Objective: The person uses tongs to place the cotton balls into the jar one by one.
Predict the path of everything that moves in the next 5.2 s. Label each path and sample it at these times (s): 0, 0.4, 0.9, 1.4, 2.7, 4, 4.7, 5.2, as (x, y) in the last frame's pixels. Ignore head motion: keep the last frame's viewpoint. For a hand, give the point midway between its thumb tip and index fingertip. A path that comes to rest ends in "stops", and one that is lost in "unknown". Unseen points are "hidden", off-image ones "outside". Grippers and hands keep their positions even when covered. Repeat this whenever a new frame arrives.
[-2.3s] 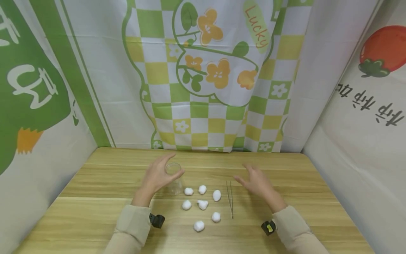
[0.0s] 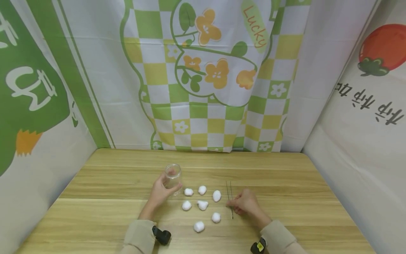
right hand: (224, 203) (224, 203) (228, 202) (227, 200) (223, 193) (227, 193) (225, 196) (227, 193)

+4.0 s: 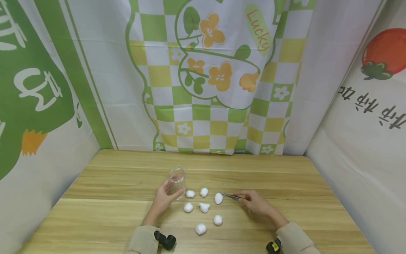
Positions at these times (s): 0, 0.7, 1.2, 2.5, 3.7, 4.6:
metal tongs: (235, 197) (232, 199) (233, 196) (227, 185) (216, 179) (204, 173)
white cotton ball: (218, 198) (218, 200) (218, 197) (211, 184) (199, 178) (186, 171)
right hand: (230, 195) (228, 199) (229, 195) (223, 184) (212, 178) (200, 173)

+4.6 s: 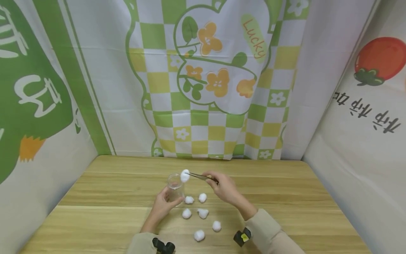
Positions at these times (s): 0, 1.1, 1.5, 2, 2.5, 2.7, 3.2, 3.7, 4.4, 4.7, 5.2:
metal tongs: (202, 177) (195, 177) (193, 178) (195, 181) (201, 182) (204, 183) (209, 187) (213, 192) (218, 195) (216, 196) (215, 198)
white cotton ball: (185, 176) (178, 175) (177, 177) (174, 195) stops
right hand: (198, 177) (192, 177) (191, 178) (193, 180) (196, 181) (200, 182) (205, 187) (210, 192) (213, 194) (213, 195) (212, 198)

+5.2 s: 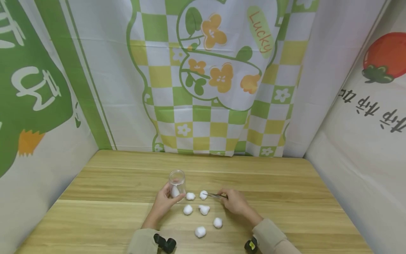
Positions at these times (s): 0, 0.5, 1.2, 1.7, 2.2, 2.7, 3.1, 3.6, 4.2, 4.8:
metal tongs: (216, 195) (217, 196) (217, 190) (215, 183) (212, 181) (208, 177) (204, 176) (200, 178) stops
white cotton ball: (204, 195) (203, 195) (204, 189) (202, 182) (198, 179) (193, 175) (188, 174) (184, 176) (181, 180) (183, 196)
right hand: (213, 195) (214, 195) (214, 190) (213, 183) (210, 181) (206, 177) (202, 176) (198, 178) (195, 181) (198, 182)

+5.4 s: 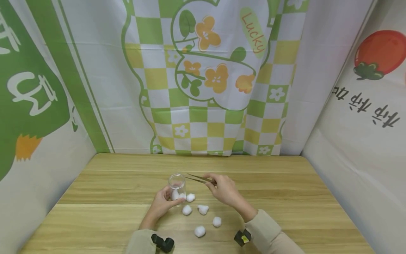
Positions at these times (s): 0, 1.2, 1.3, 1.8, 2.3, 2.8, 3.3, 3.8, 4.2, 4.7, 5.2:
metal tongs: (202, 180) (204, 188) (204, 189) (204, 192) (203, 195) (203, 195) (203, 198) (203, 198) (203, 195) (204, 193) (204, 190)
right hand: (199, 180) (202, 188) (202, 190) (203, 192) (202, 195) (202, 196) (201, 198) (201, 198) (202, 196) (203, 193) (203, 190)

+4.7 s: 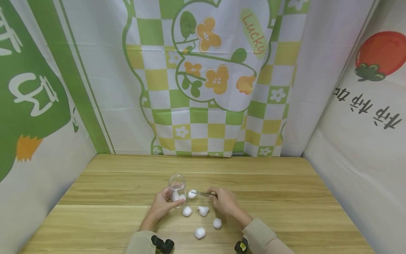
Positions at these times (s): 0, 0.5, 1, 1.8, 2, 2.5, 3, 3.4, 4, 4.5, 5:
metal tongs: (204, 194) (204, 191) (205, 189) (206, 184) (205, 183) (204, 179) (200, 177) (196, 178) (193, 183) (193, 184) (202, 183)
white cotton ball: (192, 194) (192, 191) (192, 188) (192, 182) (191, 181) (189, 177) (185, 175) (181, 177) (178, 181) (182, 196) (183, 196)
right hand: (203, 194) (203, 192) (203, 190) (204, 184) (204, 182) (203, 179) (198, 178) (195, 179) (192, 183) (192, 184) (200, 184)

